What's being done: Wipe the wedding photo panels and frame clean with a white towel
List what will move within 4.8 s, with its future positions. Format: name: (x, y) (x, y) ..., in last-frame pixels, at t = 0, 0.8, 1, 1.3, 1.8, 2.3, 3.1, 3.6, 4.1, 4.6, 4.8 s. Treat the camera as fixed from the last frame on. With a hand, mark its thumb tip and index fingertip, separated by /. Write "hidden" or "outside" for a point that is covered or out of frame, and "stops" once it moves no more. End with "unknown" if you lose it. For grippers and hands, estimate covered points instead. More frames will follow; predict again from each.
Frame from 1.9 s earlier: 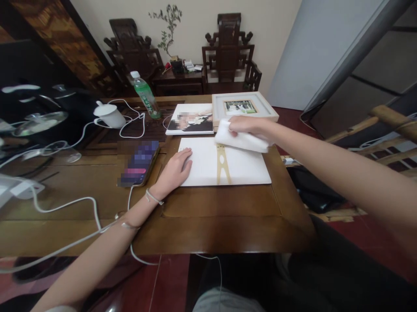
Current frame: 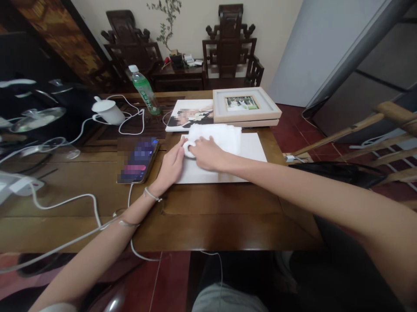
white towel: (215, 140) (215, 140) (198, 137) (218, 136) (258, 152) (227, 138) (223, 139) (226, 168) (210, 153) (225, 145) (218, 137)
left hand: (185, 148)/(189, 139) (194, 159)/(198, 151) (194, 159)/(198, 150) (194, 159)/(197, 150) (194, 160)/(196, 151) (193, 159)/(196, 150) (191, 159)/(197, 149) (190, 159)/(197, 149) (181, 145)/(189, 137) (194, 156)/(199, 149) (196, 160)/(200, 150)
right hand: (199, 155)/(192, 153) (198, 140)/(197, 140) (182, 136)/(178, 137) (207, 134)/(204, 133) (259, 159)/(254, 163) (214, 145)/(206, 145) (214, 150)/(199, 148) (218, 188)/(199, 188) (203, 173)/(189, 179) (219, 157)/(211, 161) (202, 143)/(197, 144)

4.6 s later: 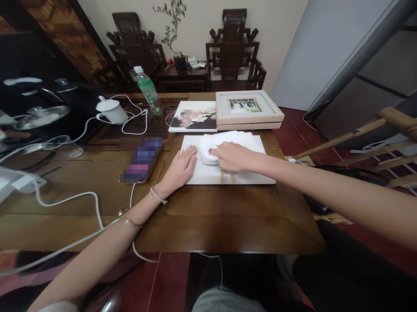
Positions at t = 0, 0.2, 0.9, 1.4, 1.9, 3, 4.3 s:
white towel: (228, 146) (220, 139) (259, 142) (259, 170) (224, 152) (230, 184) (222, 138)
right hand: (222, 158)/(214, 162) (205, 144)/(199, 145) (257, 155)/(249, 157) (270, 192)/(258, 200) (215, 171)/(199, 169) (215, 211)/(200, 207) (204, 144)/(199, 144)

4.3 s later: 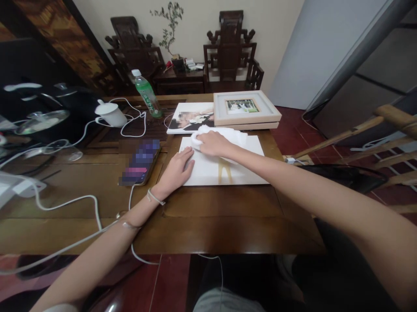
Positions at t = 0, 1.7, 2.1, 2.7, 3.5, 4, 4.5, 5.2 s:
white towel: (220, 139) (212, 138) (266, 139) (228, 163) (221, 155) (221, 150) (207, 162) (207, 141)
left hand: (194, 161)/(197, 152) (194, 161)/(196, 153) (194, 161)/(197, 153) (193, 161)/(196, 153) (192, 162)/(199, 152) (193, 161)/(198, 152) (172, 146)/(184, 137) (194, 160)/(197, 155)
right hand: (202, 145)/(196, 145) (202, 139)/(197, 137) (255, 133)/(251, 133) (215, 186)/(201, 182) (209, 177)/(194, 172) (210, 163)/(201, 163) (200, 184)/(192, 190) (190, 140)/(186, 142)

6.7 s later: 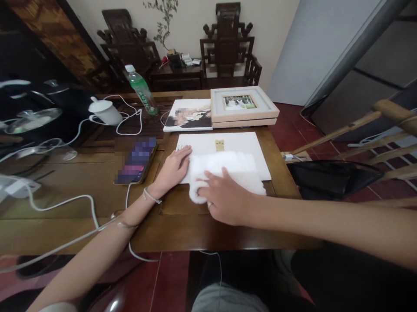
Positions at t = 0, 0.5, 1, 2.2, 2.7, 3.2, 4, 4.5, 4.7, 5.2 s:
white towel: (226, 175) (218, 141) (219, 154) (258, 142) (235, 160) (256, 124) (298, 111) (265, 145) (263, 169) (260, 143)
black wedding photo panel with white back: (222, 156) (221, 158) (221, 157) (222, 158) (213, 158) (204, 144) (246, 169) (216, 176) (205, 174) (186, 176)
left hand: (189, 158)/(196, 151) (186, 150)/(190, 143) (185, 149)/(189, 143) (183, 150)/(178, 141) (159, 142)/(172, 139) (169, 146)/(172, 141) (184, 160)/(194, 158) (202, 215)/(205, 208) (195, 217)/(196, 211) (177, 213)/(174, 202)
right hand: (212, 198)/(200, 201) (201, 155)/(192, 153) (212, 175)/(209, 181) (260, 160)/(259, 164) (224, 191)/(217, 188) (244, 150)/(223, 148) (270, 136)/(248, 132) (240, 156)/(233, 152) (240, 148)/(240, 142) (261, 152)/(245, 154)

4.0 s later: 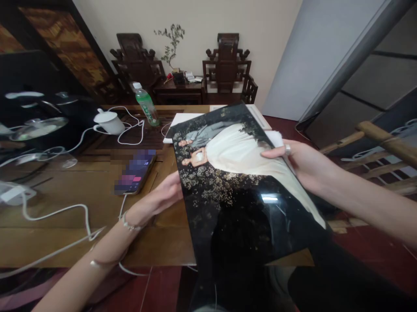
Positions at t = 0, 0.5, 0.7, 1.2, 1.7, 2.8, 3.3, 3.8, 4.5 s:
white towel: (275, 140) (253, 163) (254, 183) (254, 159) (250, 171) stops
black wedding photo panel with white back: (238, 184) (209, 190) (199, 187) (181, 188) (171, 186) (166, 171) (180, 145) (181, 144) (189, 140)
left hand: (181, 173)/(190, 170) (194, 228)/(198, 220) (188, 230)/(190, 224) (170, 225)/(169, 214) (167, 216)/(167, 206) (164, 190)/(160, 180) (181, 156)/(180, 157) (190, 143)/(191, 143) (188, 132)/(187, 137)
right hand: (259, 154)/(241, 149) (233, 171)/(227, 166) (233, 163)/(234, 157) (254, 166)/(240, 168) (210, 139)/(207, 140) (200, 120)/(193, 118) (198, 121)/(193, 120) (197, 139)/(194, 134) (245, 123)/(246, 118)

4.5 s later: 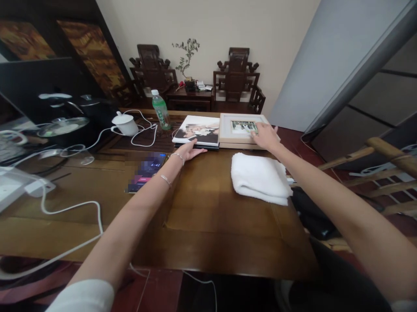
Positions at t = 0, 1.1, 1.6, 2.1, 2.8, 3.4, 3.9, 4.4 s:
white towel: (260, 178) (260, 178) (260, 178) (260, 178) (260, 178) (260, 178) (260, 178) (276, 180)
light wooden frame with garden wedding photo: (246, 127) (248, 129) (247, 127) (245, 129) (245, 128) (256, 108) (241, 128) (200, 176)
left hand: (198, 138)/(196, 142) (198, 142)/(195, 147) (197, 146)/(199, 150) (201, 149)/(202, 154) (212, 138)/(209, 145) (225, 121)/(220, 123) unknown
right hand: (254, 133)/(254, 128) (270, 141)/(271, 143) (269, 136)/(270, 139) (266, 138)/(270, 137) (268, 136)/(271, 140) (282, 119)/(283, 124) (311, 154)/(295, 157) (250, 192)/(242, 189)

